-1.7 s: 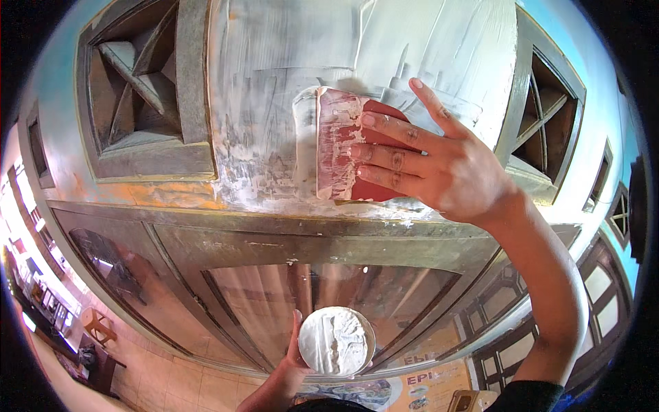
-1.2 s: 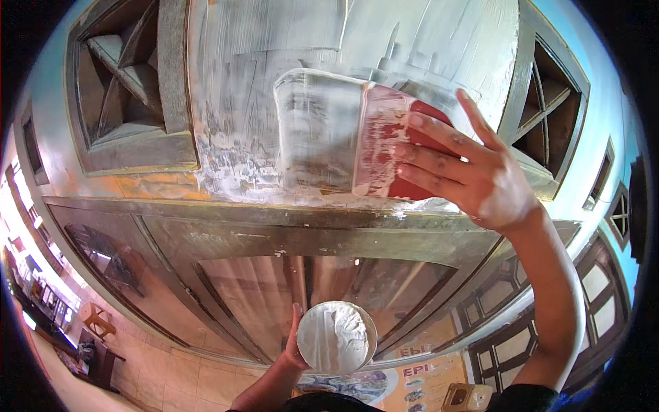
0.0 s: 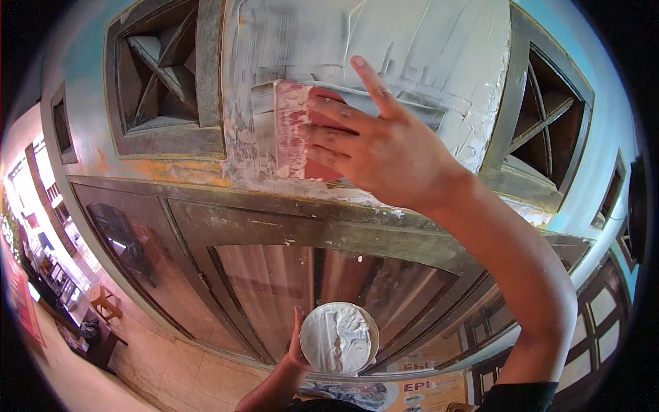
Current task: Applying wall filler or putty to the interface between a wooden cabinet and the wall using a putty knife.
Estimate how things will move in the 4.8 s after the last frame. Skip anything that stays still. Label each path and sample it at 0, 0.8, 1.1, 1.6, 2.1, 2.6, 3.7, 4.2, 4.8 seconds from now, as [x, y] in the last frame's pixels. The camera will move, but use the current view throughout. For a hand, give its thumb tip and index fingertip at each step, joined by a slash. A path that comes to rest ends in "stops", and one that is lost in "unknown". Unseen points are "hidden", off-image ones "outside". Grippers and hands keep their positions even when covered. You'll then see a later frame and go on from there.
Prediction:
red putty scraper: [313, 132] [480, 169] [353, 162] [354, 131] [451, 173] [405, 174] [417, 119] [378, 203] [356, 174]
round tub of white putty: [339, 339] [346, 345] [346, 345] [349, 344] [351, 346] [353, 347] [318, 344] [313, 346] [305, 349]
left hand: [291, 308]/[340, 308] [299, 314]/[345, 316] [297, 313]/[344, 314] [304, 316]/[351, 316] [304, 315]/[353, 317] [307, 316]/[354, 319] [279, 307]/[326, 316] [273, 309]/[320, 318] [263, 313]/[312, 321]
right hand: [343, 161]/[322, 146] [490, 202]/[475, 185] [383, 199]/[353, 182] [391, 165]/[360, 149] [471, 207]/[450, 189] [417, 213]/[410, 182] [439, 173]/[429, 118] [367, 236]/[362, 198] [342, 211]/[330, 172]

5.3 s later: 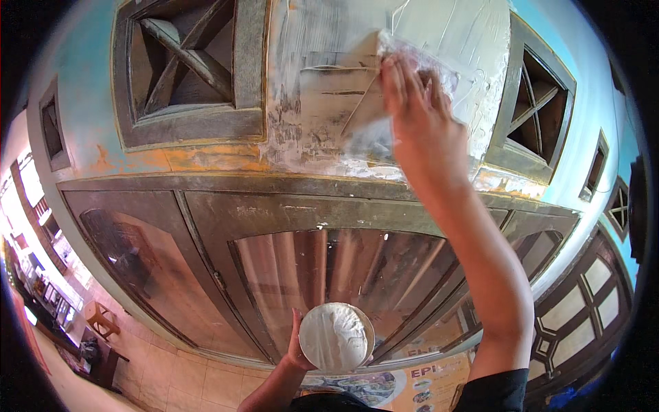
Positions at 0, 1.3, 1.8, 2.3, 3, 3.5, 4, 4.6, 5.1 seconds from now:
red putty scraper: [414, 74] [464, 127] [498, 154] [494, 154] [511, 154] [459, 140] [434, 164] [396, 167] [392, 153]
right hand: [408, 111]/[390, 65] [478, 179]/[473, 124] [511, 166]/[510, 148] [505, 167]/[505, 153] [520, 170]/[520, 158] [461, 179]/[455, 147] [437, 200]/[433, 166] [402, 206]/[394, 168] [381, 197]/[381, 154]

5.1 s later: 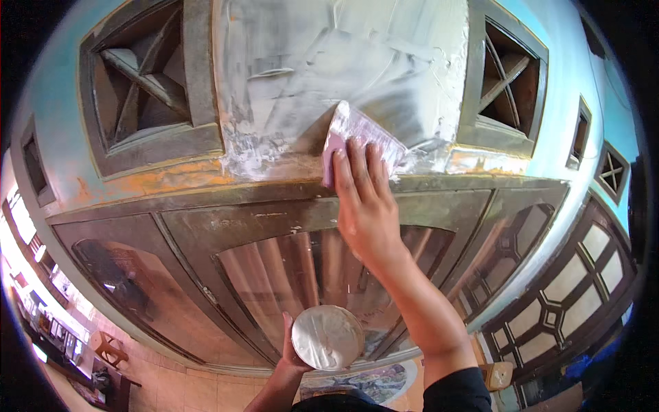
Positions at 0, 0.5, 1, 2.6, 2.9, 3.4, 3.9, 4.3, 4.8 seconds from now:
red putty scraper: [358, 147] [400, 129] [431, 92] [369, 166] [387, 105] [373, 185] [388, 161] [427, 108] [410, 182]
round tub of white putty: [327, 338] [313, 327] [315, 330] [313, 329] [310, 330] [313, 326] [313, 327] [307, 326] [303, 328]
left hand: [281, 313]/[330, 310] [261, 305]/[320, 300] [262, 310]/[313, 303] [263, 308]/[309, 301] [258, 318]/[292, 306] [262, 305]/[315, 297] [260, 308]/[311, 299] [257, 309]/[311, 302] [254, 309]/[308, 303]
right hand: [353, 193]/[346, 150] [389, 173]/[379, 127] [430, 143]/[424, 85] [385, 197]/[366, 164] [397, 152]/[365, 111] [394, 213]/[367, 181] [390, 200]/[367, 164] [439, 157]/[426, 111] [418, 210]/[405, 177]

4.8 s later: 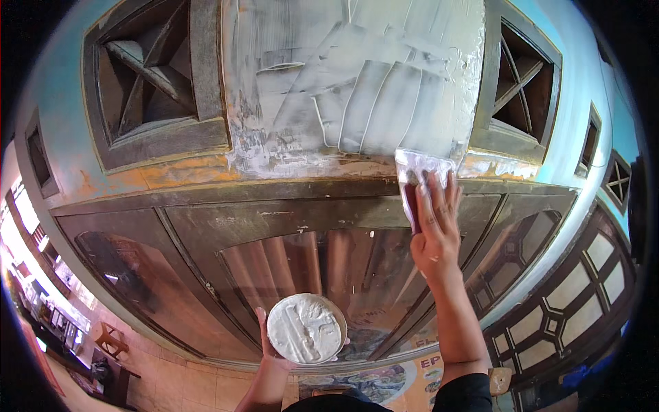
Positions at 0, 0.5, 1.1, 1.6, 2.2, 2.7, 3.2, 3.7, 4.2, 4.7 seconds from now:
red putty scraper: [422, 184] [363, 168] [355, 125] [425, 74] [374, 215] [490, 154] outside outside [275, 19] [281, 36]
round tub of white putty: [306, 329] [303, 329] [305, 331] [309, 334] [319, 332] [320, 322] [329, 249] [303, 254] [272, 264] [272, 266]
left hand: [257, 308]/[311, 303] [251, 313]/[304, 304] [256, 329]/[291, 307] [260, 339]/[288, 311] [264, 315]/[316, 303] [260, 305]/[323, 289] [243, 235]/[321, 206] [209, 244]/[279, 204] [188, 249]/[250, 219] [194, 248]/[250, 220]
right hand: [428, 214]/[417, 179] [364, 207]/[338, 171] [360, 168]/[333, 126] [435, 126]/[410, 69] [389, 258]/[375, 218] [506, 195]/[504, 156] [460, 21]/outside [314, 8]/outside [282, 51]/[247, 16] [279, 73]/[254, 31]

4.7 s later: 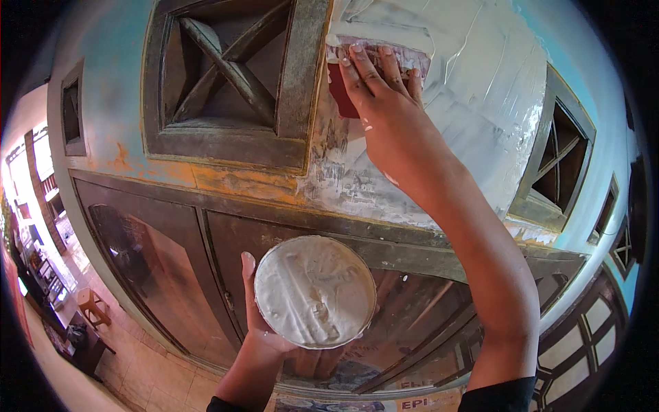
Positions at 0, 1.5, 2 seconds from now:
red putty scraper: [373, 74] [350, 154] [359, 159]
round tub of white putty: [315, 293] [300, 317] [299, 323]
left hand: [234, 259]/[303, 245] [225, 285]/[282, 270] [228, 289]/[289, 276]
right hand: [362, 109]/[349, 61] [361, 187]/[344, 129] [361, 197]/[343, 154]

